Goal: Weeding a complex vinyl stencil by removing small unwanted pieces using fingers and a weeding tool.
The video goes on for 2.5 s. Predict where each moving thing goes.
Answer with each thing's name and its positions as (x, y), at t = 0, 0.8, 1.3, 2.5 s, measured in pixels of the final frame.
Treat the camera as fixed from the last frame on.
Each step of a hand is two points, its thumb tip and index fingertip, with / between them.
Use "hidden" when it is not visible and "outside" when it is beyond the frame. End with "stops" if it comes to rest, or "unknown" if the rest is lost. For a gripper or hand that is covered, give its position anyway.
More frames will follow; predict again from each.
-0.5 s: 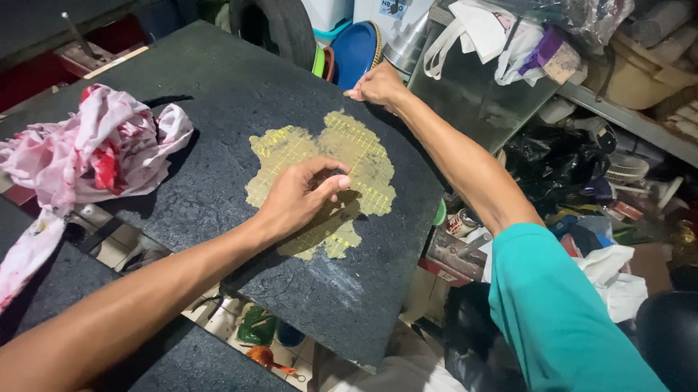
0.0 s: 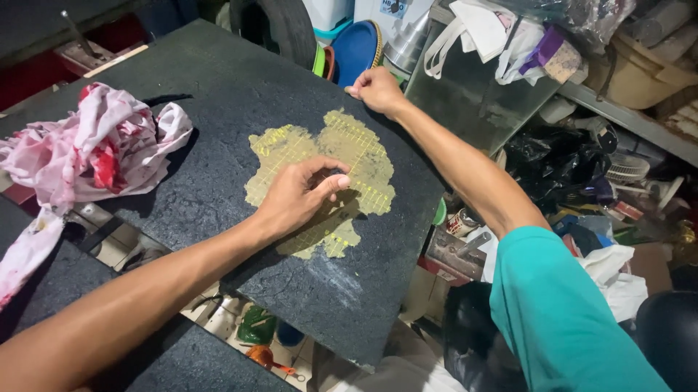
small dark weeding tool: (330, 174) (332, 175) (332, 173) (336, 159)
left hand: (344, 181)/(349, 171) (349, 181)/(353, 174) (350, 182)/(351, 174) (344, 169)/(342, 145)
right hand: (348, 88)/(354, 95) (350, 88)/(358, 96) (352, 86)/(355, 95) (390, 143)/(351, 139)

